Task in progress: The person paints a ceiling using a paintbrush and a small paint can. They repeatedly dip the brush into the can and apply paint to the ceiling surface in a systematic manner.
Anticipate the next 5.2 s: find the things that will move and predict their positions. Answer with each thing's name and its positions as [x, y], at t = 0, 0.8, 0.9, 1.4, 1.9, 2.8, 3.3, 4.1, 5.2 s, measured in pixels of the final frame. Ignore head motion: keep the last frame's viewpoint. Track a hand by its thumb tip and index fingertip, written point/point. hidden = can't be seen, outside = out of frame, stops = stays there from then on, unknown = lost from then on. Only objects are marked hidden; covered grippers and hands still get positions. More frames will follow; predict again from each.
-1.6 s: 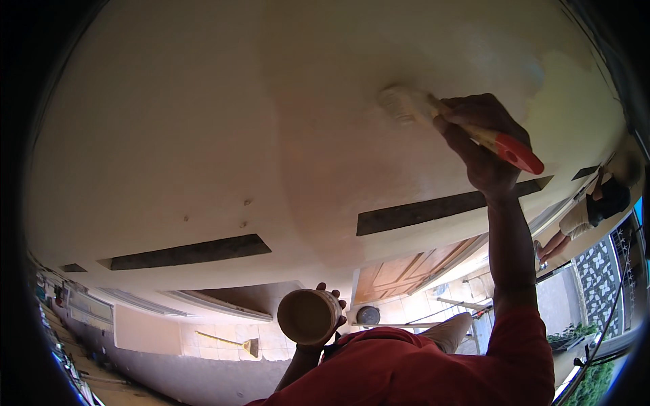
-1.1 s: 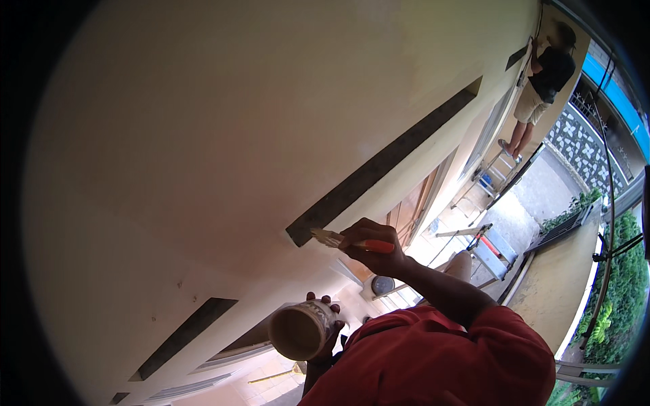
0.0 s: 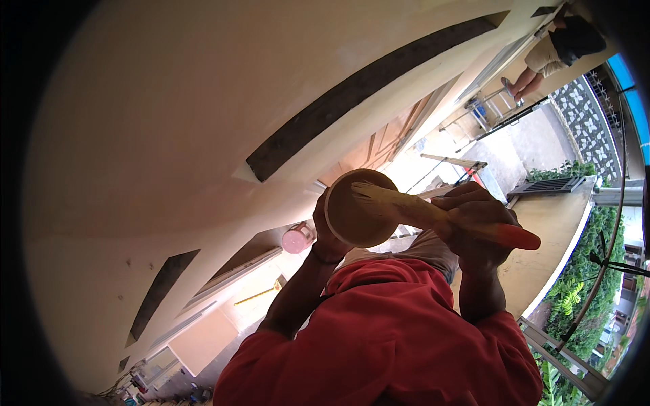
paintbrush with red-tipped wooden handle: [439, 218] [395, 197] [406, 195] [429, 187] [390, 201] [445, 204] [436, 176] [502, 28] [458, 33]
small white paint can: [362, 208] [366, 203] [366, 202] [365, 199] [374, 203] [373, 197] [372, 186] [337, 230] [320, 243]
left hand: [325, 195]/[356, 182] [318, 184]/[353, 173] [317, 184]/[352, 173] [322, 184]/[354, 172] [326, 184]/[360, 173] [336, 180]/[366, 173] [386, 199]/[371, 157] [315, 204]/[362, 190] [310, 219]/[347, 201]
right hand: [425, 225]/[448, 208] [380, 204]/[387, 190] [391, 198]/[402, 184] [434, 183]/[440, 176] [376, 211]/[382, 194] [451, 206]/[458, 197] [460, 172]/[451, 167] [489, 23]/[498, 22] [444, 31]/[453, 27]

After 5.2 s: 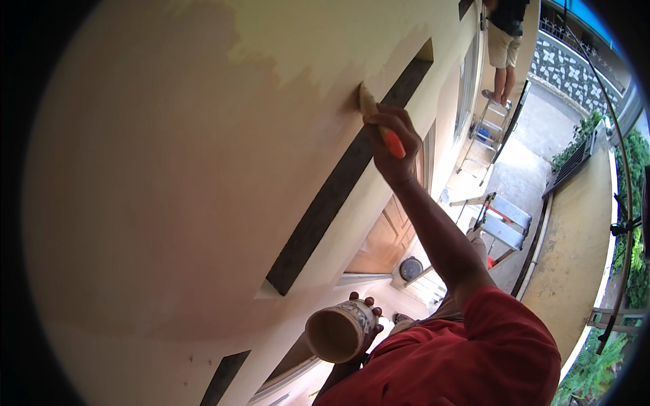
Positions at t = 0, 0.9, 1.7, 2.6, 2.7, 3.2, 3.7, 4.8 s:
paintbrush with red-tipped wooden handle: [378, 118] [412, 79] [411, 39] [328, 224] [335, 235] [372, 137] [382, 141] [294, 287]
small white paint can: [339, 331] [338, 329] [342, 336] [338, 334] [338, 335] [336, 339] [334, 340] [325, 348]
left hand: [328, 315]/[354, 293] [325, 312]/[352, 291] [325, 321]/[351, 298] [326, 318]/[345, 296] [325, 317]/[345, 296] [328, 321]/[345, 300] [322, 322]/[342, 301] [330, 334]/[337, 311]
right hand: [367, 123]/[370, 116] [400, 82]/[406, 79] [395, 42]/[400, 35] [328, 225]/[325, 223] [334, 232]/[334, 231] [364, 151]/[363, 146] [368, 155]/[368, 153] [296, 288]/[291, 286]

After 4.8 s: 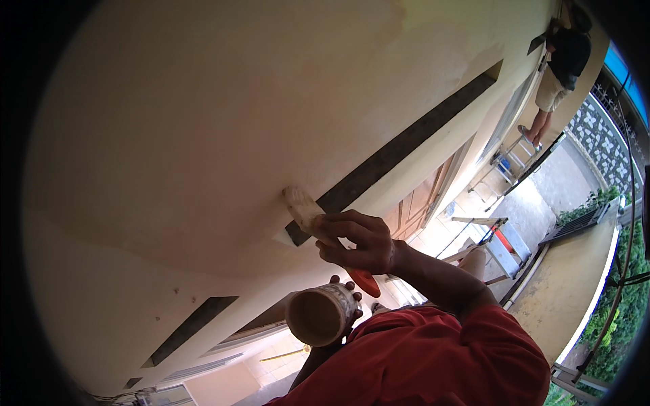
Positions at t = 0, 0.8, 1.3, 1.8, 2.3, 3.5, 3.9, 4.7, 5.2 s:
paintbrush with red-tipped wooden handle: [327, 236] [309, 218] [351, 107] [416, 59] [323, 199] [320, 257] [296, 87] [192, 216] [261, 279]
small white paint can: [320, 315] [316, 317] [317, 316] [319, 318] [318, 319] [316, 318] [316, 323] [306, 335] [309, 337]
left hand: [331, 301]/[341, 279] [299, 302]/[328, 279] [302, 299]/[329, 279] [299, 304]/[330, 282] [297, 306]/[325, 282] [295, 305]/[323, 283] [293, 312]/[318, 287] [286, 330]/[301, 304] [286, 335]/[299, 307]
right hand: [327, 238]/[326, 234] [312, 219]/[310, 213] [347, 124]/[344, 113] [378, 73]/[390, 65] [324, 212]/[320, 208] [322, 260]/[317, 257] [282, 128]/[268, 121] [207, 239]/[181, 243] [273, 286]/[259, 289]

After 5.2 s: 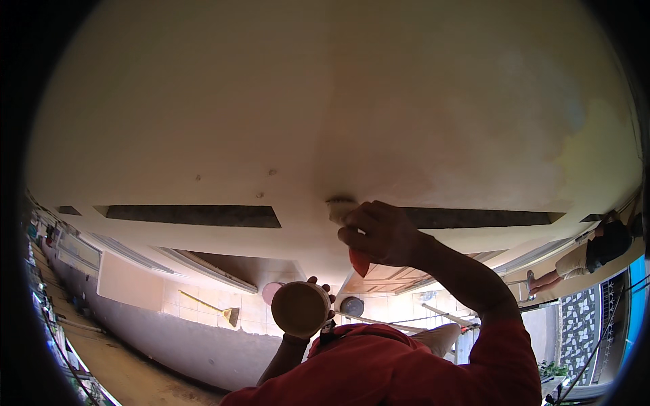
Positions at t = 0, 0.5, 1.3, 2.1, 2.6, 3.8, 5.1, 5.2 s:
paintbrush with red-tipped wooden handle: [351, 229] [385, 80] [416, 292] [415, 303] [405, 297] [423, 304] [434, 316] [434, 315]
small white paint can: [301, 309] [298, 307] [322, 300] [365, 292] [375, 281] [396, 291] [405, 308] [404, 309]
left hand: [280, 293]/[313, 278] [277, 293]/[309, 278] [320, 279]/[352, 275] [385, 280]/[404, 294] [394, 274]/[411, 292] [420, 286]/[431, 303] [428, 298]/[440, 316] [428, 298]/[440, 316]
right hand: [351, 243]/[346, 236] [371, 110]/[379, 101] [415, 289]/[415, 291] [404, 323]/[409, 314] [428, 332]/[432, 321] [361, 300]/[364, 273] [425, 355]/[429, 367] [423, 354]/[430, 362]

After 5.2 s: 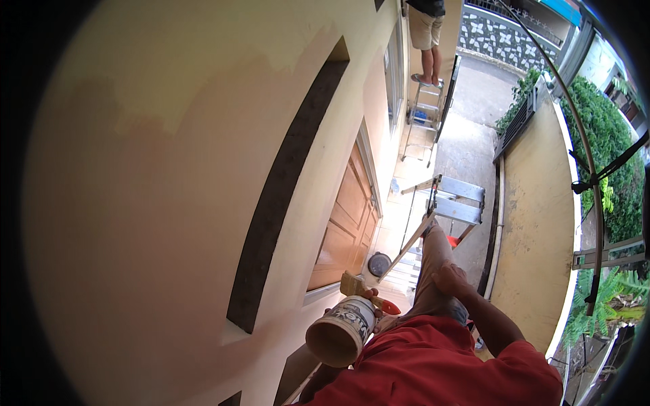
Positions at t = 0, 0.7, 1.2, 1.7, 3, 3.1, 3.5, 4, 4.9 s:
paintbrush with red-tipped wooden handle: [370, 295] [368, 294] [378, 260] [407, 224] [340, 286] [345, 282] [356, 283] [353, 284] [371, 265]
small white paint can: [341, 332] [340, 330] [335, 332] [336, 320] [350, 285] [350, 286] [348, 286] [345, 286] [342, 288]
left hand: [345, 297]/[376, 285] [334, 302]/[370, 286] [324, 306]/[364, 289] [317, 304]/[352, 284] [316, 283]/[335, 267] [315, 283]/[335, 266] unknown
right hand: [429, 275]/[445, 264] [388, 298]/[370, 294] [386, 265]/[382, 259] [420, 214]/[415, 211] [342, 290]/[338, 281] [345, 286]/[341, 278] [351, 289]/[350, 278] [349, 292]/[350, 278] [378, 254]/[371, 253]

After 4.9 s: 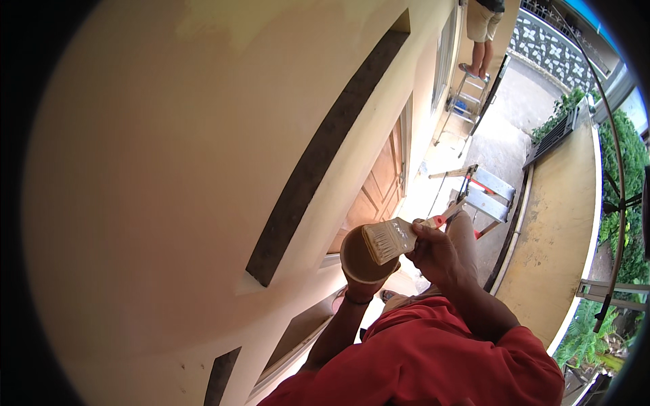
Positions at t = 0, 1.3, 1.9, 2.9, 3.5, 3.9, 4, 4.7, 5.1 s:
paintbrush with red-tipped wooden handle: [408, 233] outside [347, 10] outside [298, 17] [300, 45] [355, 39] [320, 137] [405, 31]
small white paint can: [369, 254] [348, 293] [348, 292] [345, 292] [345, 289] [341, 295] [339, 297] [338, 295] [335, 300]
left hand: [356, 249]/[377, 233] [330, 276]/[368, 255] [328, 274]/[368, 253] [324, 276]/[364, 254] [324, 274]/[364, 253] [319, 280]/[360, 255] [317, 283]/[357, 257] [318, 280]/[358, 253] [316, 286]/[354, 258]
right hand: [418, 224]/[410, 221] outside [322, 21]/[322, 11] outside [292, 38]/[288, 26] [304, 48]/[306, 43] [356, 35]/[359, 29] [316, 154]/[321, 148] [392, 38]/[395, 33]

